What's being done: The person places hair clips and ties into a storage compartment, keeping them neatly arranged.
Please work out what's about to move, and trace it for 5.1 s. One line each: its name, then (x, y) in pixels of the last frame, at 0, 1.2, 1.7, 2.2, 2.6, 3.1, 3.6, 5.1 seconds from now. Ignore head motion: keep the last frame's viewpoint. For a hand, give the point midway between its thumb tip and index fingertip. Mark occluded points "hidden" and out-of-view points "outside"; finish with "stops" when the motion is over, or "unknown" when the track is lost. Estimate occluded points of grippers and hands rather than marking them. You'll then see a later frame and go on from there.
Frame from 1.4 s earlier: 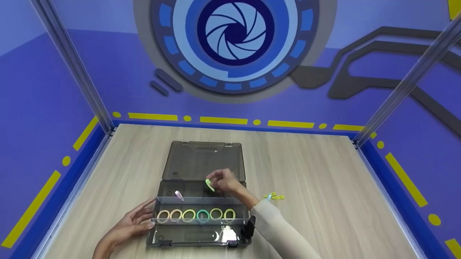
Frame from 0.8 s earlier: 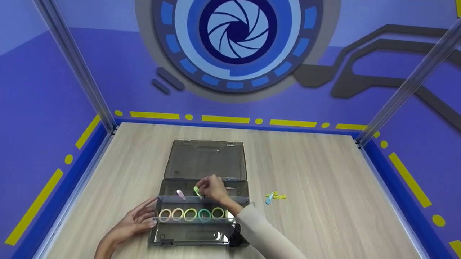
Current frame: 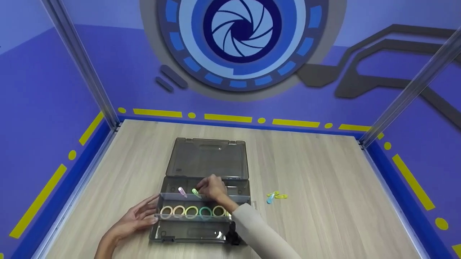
yellow hair clip: (282, 196) hidden hidden hidden hidden hidden hidden (289, 205)
right hand: (203, 192) (269, 182) (273, 197) (273, 199) (275, 199) (277, 197) (281, 193) (293, 207)

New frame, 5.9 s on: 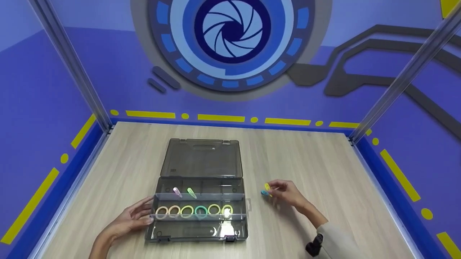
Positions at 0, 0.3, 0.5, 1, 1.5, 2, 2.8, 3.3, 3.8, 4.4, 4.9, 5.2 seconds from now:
yellow hair clip: (268, 188) (255, 184) (248, 182) (229, 181) (214, 183) (209, 188) (203, 191) stops
right hand: (270, 191) (259, 186) (250, 186) (232, 183) (217, 185) (213, 189) (209, 193) (214, 188) (241, 179) (273, 186) (279, 192) (278, 194)

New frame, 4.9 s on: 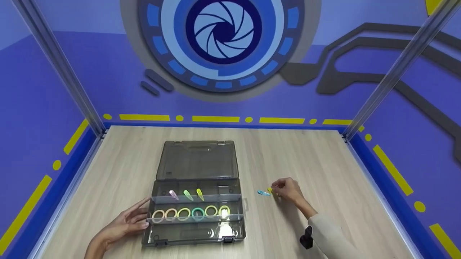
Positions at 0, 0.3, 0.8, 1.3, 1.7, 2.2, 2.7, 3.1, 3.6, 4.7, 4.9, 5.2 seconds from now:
yellow hair clip: (272, 191) (271, 191) (271, 191) (275, 189) (266, 183) (251, 183) (241, 182) (230, 184) (220, 183) (212, 190) stops
right hand: (276, 191) (275, 193) (275, 193) (278, 191) (270, 186) (255, 186) (244, 185) (233, 185) (223, 185) (218, 192) stops

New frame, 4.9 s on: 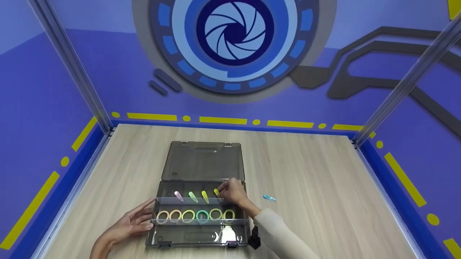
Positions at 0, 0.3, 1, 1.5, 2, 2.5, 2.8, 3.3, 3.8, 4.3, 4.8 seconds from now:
blue hair clip: (269, 198) (269, 198) (269, 198) (269, 198) (269, 198) (269, 197) (268, 197) (268, 198) (266, 194) (254, 183) (241, 181)
right hand: (223, 196) (224, 196) (228, 193) (254, 183) (277, 188) (277, 195) (272, 197) (272, 200) (270, 196) (257, 187) (246, 184)

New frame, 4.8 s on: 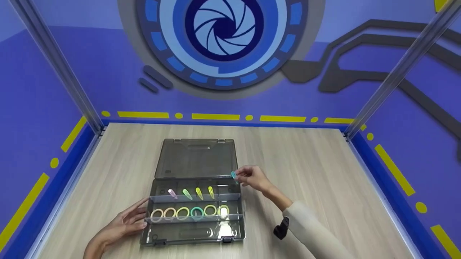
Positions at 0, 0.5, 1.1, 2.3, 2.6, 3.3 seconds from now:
blue hair clip: (235, 176) (226, 181) (221, 182) (222, 188) stops
right hand: (239, 180) (231, 184) (228, 185) (228, 190) (229, 190) (234, 186)

